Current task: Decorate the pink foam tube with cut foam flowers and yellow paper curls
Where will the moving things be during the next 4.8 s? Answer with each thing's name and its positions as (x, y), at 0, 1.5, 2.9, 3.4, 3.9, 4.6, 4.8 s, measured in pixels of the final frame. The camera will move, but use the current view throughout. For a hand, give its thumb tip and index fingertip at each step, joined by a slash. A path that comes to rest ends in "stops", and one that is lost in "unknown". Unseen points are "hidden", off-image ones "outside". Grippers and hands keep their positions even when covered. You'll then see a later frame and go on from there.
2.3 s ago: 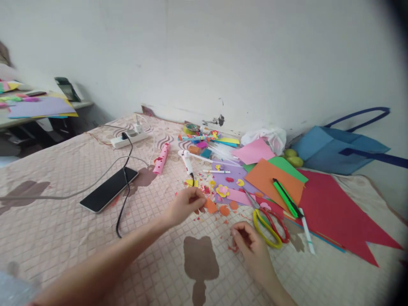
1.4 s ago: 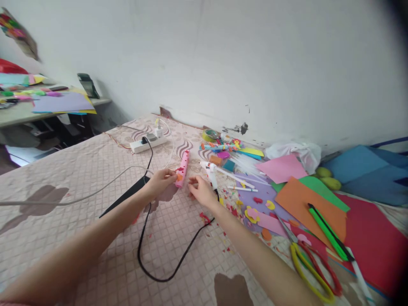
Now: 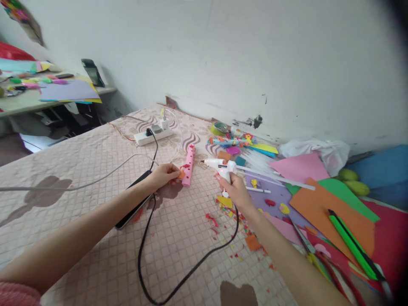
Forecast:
white hot glue gun: (224, 168) (212, 171) (226, 195) (227, 198) (225, 197) (229, 200) (230, 201)
small orange foam flower: (182, 175) (181, 174) (189, 188) stops
left hand: (182, 173)/(179, 175) (179, 174)/(179, 174) (181, 191)/(186, 192) stops
right hand: (219, 177)/(221, 183) (209, 181)/(213, 187) (223, 209)/(229, 221) (222, 211)/(226, 224) (221, 210)/(227, 223) (225, 214)/(229, 227) (225, 214)/(230, 227)

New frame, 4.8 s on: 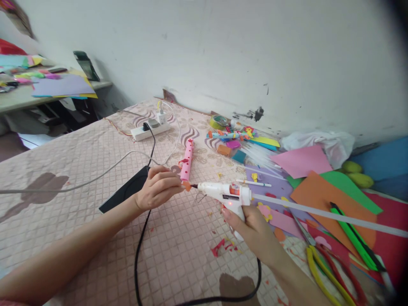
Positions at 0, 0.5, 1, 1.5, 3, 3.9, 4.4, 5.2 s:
white hot glue gun: (228, 196) (222, 193) (228, 198) (229, 190) (231, 189) (231, 189) (232, 189) (260, 211)
small orange foam flower: (186, 185) (188, 188) (186, 184) (179, 165) (183, 167) stops
left hand: (177, 188)/(182, 190) (180, 188)/(183, 192) (178, 186)/(181, 190) (176, 166)/(177, 166) (185, 168)/(179, 170) (189, 166)/(182, 166) (189, 166)/(180, 163) (186, 169)/(180, 167)
right hand: (223, 209)/(229, 221) (220, 208)/(223, 219) (223, 213)/(232, 227) (224, 201)/(230, 214) (227, 200)/(234, 215) (228, 201)/(234, 215) (229, 201)/(234, 216) (252, 223)/(253, 245)

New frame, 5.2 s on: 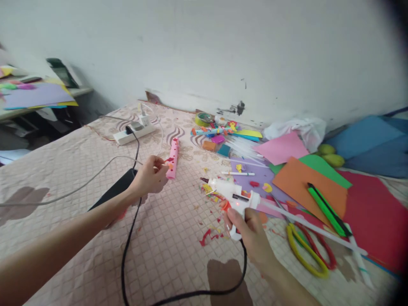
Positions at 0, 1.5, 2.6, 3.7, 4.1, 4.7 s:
white hot glue gun: (237, 197) (315, 271) (304, 290) (305, 305) (302, 302) (294, 291)
small pink foam flower: hidden (242, 245) (243, 248) (239, 252) (239, 251) (240, 256)
left hand: (169, 167)/(164, 166) (247, 243)/(246, 246) (231, 245)/(242, 248) (228, 253)/(231, 260) (228, 252)/(231, 258) (231, 255)/(231, 263)
right hand: (228, 209)/(231, 229) (298, 281)/(295, 300) outside outside outside outside

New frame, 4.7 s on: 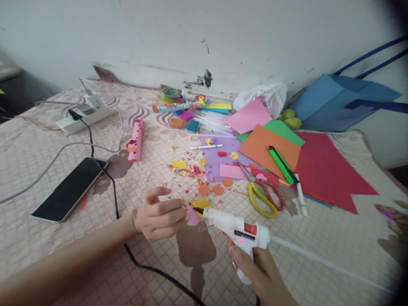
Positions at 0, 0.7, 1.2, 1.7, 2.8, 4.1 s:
white hot glue gun: (240, 231) (245, 242) (245, 238) (249, 242) (245, 234) (260, 223)
small pink foam flower: (192, 215) (190, 213) (193, 217) (191, 215) hidden (204, 208)
right hand: (232, 247)/(232, 257) (237, 256)/(236, 270) (236, 251)/(236, 269) (238, 255)/(239, 272) (236, 245)/(234, 260) (249, 233)/(249, 256)

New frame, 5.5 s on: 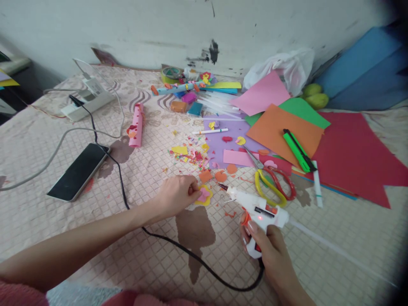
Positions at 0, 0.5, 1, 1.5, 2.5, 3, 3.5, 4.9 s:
white hot glue gun: (260, 211) (258, 210) (260, 212) (259, 211) (264, 213) (264, 212) (265, 219) (261, 213)
small pink foam flower: (203, 196) (205, 195) (203, 196) (203, 195) hidden hidden (202, 206) (188, 172)
yellow foam flower: (204, 198) (206, 197) (204, 198) (204, 197) (201, 195) (206, 204) (205, 209) (188, 173)
left hand: (199, 192)/(193, 194) (205, 195)/(203, 193) (203, 206)/(204, 194) (198, 228)/(206, 200) (199, 229)/(214, 209) (200, 230)/(213, 207) (191, 223)/(206, 211) (186, 172)/(180, 174)
right hand: (247, 222)/(247, 243) (246, 221)/(246, 241) (247, 222)/(248, 244) (247, 222)/(245, 239) (251, 223)/(251, 238) (251, 226)/(249, 236) (252, 228)/(251, 235) (250, 224)/(246, 233)

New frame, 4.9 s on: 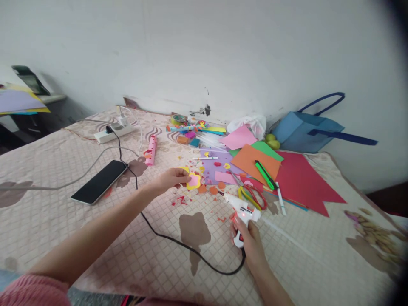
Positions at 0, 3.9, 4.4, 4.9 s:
white hot glue gun: (243, 211) hidden (222, 192) (225, 187)
small pink foam flower: (194, 181) (165, 149) stops
yellow foam flower: (194, 182) (165, 148) stops
left hand: (193, 180)/(188, 183) (164, 149)/(162, 150) (174, 153)/(173, 151) (187, 187)/(188, 190)

